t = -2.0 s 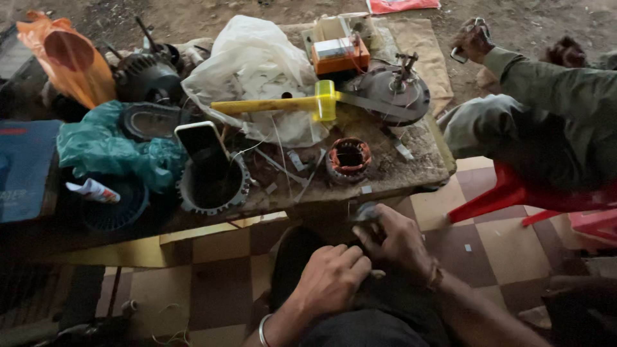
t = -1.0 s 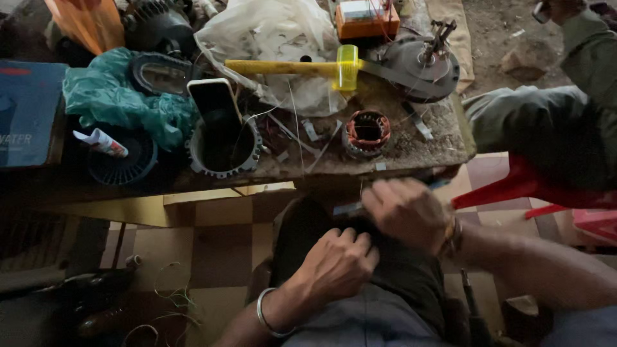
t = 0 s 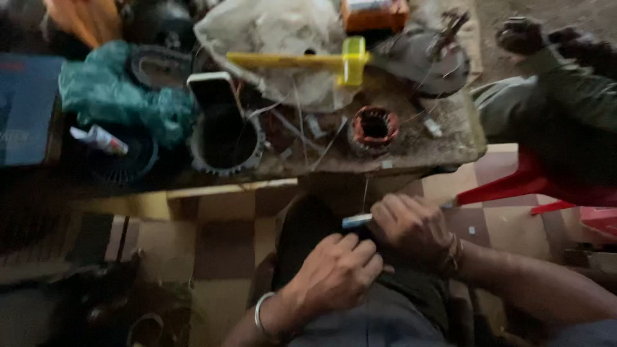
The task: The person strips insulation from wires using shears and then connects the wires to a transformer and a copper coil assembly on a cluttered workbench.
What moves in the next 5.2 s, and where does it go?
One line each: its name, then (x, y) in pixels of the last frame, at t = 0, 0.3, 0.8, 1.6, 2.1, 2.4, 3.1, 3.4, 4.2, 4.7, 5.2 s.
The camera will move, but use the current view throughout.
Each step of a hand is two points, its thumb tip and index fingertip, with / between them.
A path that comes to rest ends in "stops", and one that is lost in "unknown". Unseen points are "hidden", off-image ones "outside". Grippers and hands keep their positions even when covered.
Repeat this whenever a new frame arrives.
blue-handled metal scissors: (376, 218) (377, 196) (373, 228) (371, 232) (399, 177) (393, 184) (387, 179) (389, 210) (389, 200) (381, 216) (378, 202)
thin copper lead wire: (365, 195) (364, 202) (364, 200) (365, 200) (361, 199) (365, 201) (372, 195) (379, 195) (374, 209) (373, 199) (371, 206)
left hand: (382, 271)/(364, 273) (385, 273)/(368, 271) (379, 272)/(362, 272) (380, 272)/(363, 272) (375, 270)/(359, 270) (358, 263)/(355, 260) (386, 223)/(391, 219) (392, 258)/(391, 249) (385, 279)/(385, 271) (384, 281)/(383, 270) (381, 276)/(380, 267)
right hand: (375, 213)/(381, 208) (372, 206)/(384, 200) (375, 219)/(380, 216) (370, 225)/(377, 225) (376, 181)/(382, 174) (378, 180)/(368, 182) (374, 185)/(364, 190) (384, 216)/(392, 204) (383, 207)/(395, 198) (376, 213)/(386, 206) (371, 204)/(380, 193)

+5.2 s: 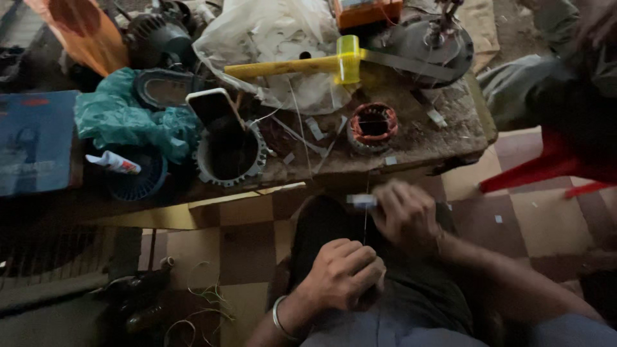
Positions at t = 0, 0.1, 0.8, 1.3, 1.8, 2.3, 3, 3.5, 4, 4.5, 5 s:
blue-handled metal scissors: (376, 201) (383, 182) (379, 193) (387, 176) (386, 186) (380, 205) (379, 209) (376, 197) (378, 193) (375, 196) (374, 188)
thin copper lead wire: (366, 207) (369, 207) (371, 210) (379, 211) (377, 202) (375, 199) (373, 196) (373, 200) (371, 211) (369, 221) (366, 221)
left hand: (381, 277)/(379, 268) (383, 282)/(378, 272) (388, 284)/(384, 275) (389, 291)/(389, 281) (388, 289)/(387, 282) (387, 290)/(388, 285) (381, 291)/(381, 283) (383, 292)/(383, 285) (381, 296)/(379, 291) (378, 302)/(379, 293) (382, 305)/(381, 294)
right hand: (370, 204)/(377, 193) (374, 189)/(385, 184) (373, 198)/(383, 188) (377, 185)/(386, 176) (368, 185)/(375, 187) (362, 204)/(372, 199) (364, 212)/(369, 202) (370, 186)/(374, 186) (368, 192)/(381, 192) (365, 202)/(378, 201) (365, 190)/(380, 186)

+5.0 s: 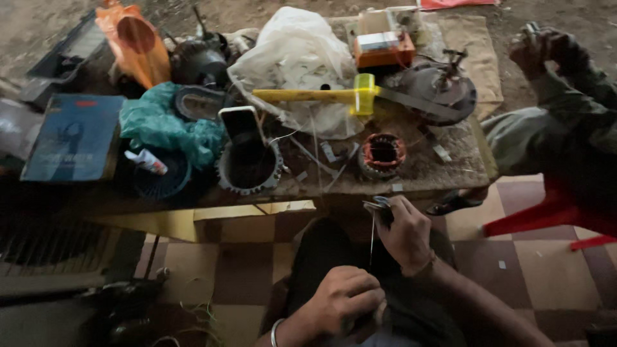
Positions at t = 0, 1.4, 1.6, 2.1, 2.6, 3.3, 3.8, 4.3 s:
blue-handled metal scissors: (381, 205) (422, 212) (395, 233) (380, 238) (387, 213) (377, 242) (387, 209) (395, 204)
thin copper lead wire: (372, 231) (387, 209) (386, 209) (379, 209) (379, 221) (375, 210) (380, 226) (378, 227)
left hand: (383, 312)/(382, 300) (398, 259)/(393, 259) (406, 274)/(396, 272) (393, 275)/(386, 274) (393, 277)/(386, 277) (389, 282)/(377, 284) (394, 294)/(381, 298) (391, 298)/(380, 299)
right hand: (373, 207)/(386, 205) (399, 218)/(396, 216) (393, 235)/(391, 224) (377, 229)/(381, 224) (382, 221)/(390, 212) (378, 231)/(383, 231) (382, 216)/(396, 215) (380, 210)/(397, 207)

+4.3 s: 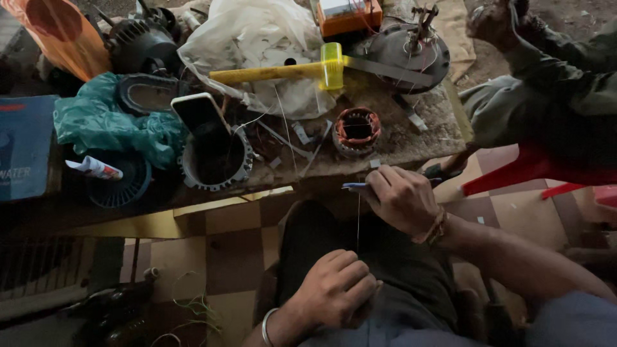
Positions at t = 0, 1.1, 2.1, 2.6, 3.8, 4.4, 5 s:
blue-handled metal scissors: (374, 185) (388, 201) (372, 193) (379, 188) (362, 207) (388, 198) (389, 195)
thin copper lead wire: (359, 212) (332, 189) (341, 191) (347, 193) (357, 197) (351, 202) (348, 189)
left hand: (378, 285)/(367, 288) (321, 244)/(314, 249) (334, 248)/(325, 254) (339, 251)/(332, 256) (377, 282)/(367, 282) (366, 284)/(357, 281) (337, 220)/(311, 194)
right hand: (359, 193)/(376, 188) (384, 177)/(374, 183) (370, 165)/(361, 170) (377, 162)/(368, 168) (355, 206)/(363, 196) (363, 190)/(369, 202) (368, 180)/(360, 183)

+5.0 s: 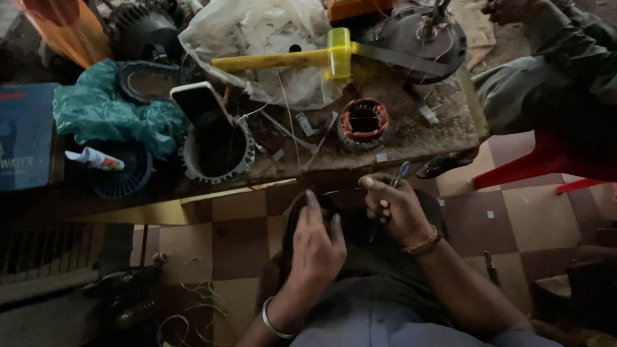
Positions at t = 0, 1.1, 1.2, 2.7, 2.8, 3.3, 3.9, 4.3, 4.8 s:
blue-handled metal scissors: (390, 196) (380, 202) (377, 204) (378, 186) (369, 220) (384, 211) (378, 209) (402, 236) (557, 249)
thin copper lead wire: (347, 190) (361, 191) (363, 190) (360, 210) (356, 196) (359, 192) (362, 188) (366, 198) (494, 127)
left hand: (335, 219)/(310, 191) (356, 240)/(355, 239) (357, 242)/(358, 241) (379, 284)/(385, 273) (375, 282)/(382, 272) (374, 283)/(377, 276) (373, 293)/(377, 286) (364, 303)/(376, 297) (344, 163)/(316, 106)
right hand: (369, 179)/(362, 181) (371, 206)/(376, 197) (364, 212)/(374, 200) (373, 187)/(386, 189) (371, 213)/(379, 216) (370, 217)/(378, 213) (372, 210)/(376, 206) (390, 252)/(396, 244) (555, 228)/(546, 220)

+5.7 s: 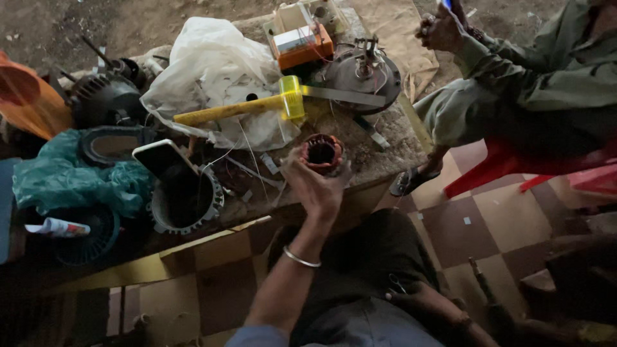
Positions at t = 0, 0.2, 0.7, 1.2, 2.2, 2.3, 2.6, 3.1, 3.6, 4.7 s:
blue-handled metal scissors: (397, 286) (396, 287) (393, 284) (435, 244) (429, 259) (424, 247) (389, 235) (350, 228) (311, 219) (315, 218)
thin copper lead wire: hidden hidden (308, 185) (313, 186) (314, 214) (312, 214) (311, 216) (303, 229) (297, 242) (304, 238)
left hand: (348, 162)/(303, 147) (347, 166)/(306, 148) (323, 179)/(308, 170) (311, 198)/(306, 195) (309, 265)/(304, 261) (308, 268)/(299, 267) (308, 270)/(297, 270) (298, 280)/(290, 277) (295, 278)/(290, 275) (299, 275)/(298, 275)
right hand: (388, 296)/(404, 305) (388, 297)/(402, 305) (386, 295)/(400, 306) (431, 250)/(432, 233) (427, 261)/(427, 255) (424, 256)/(424, 246) (383, 239)/(381, 227) (339, 237)/(343, 229) (299, 232)/(314, 224) (308, 233)/(323, 225)

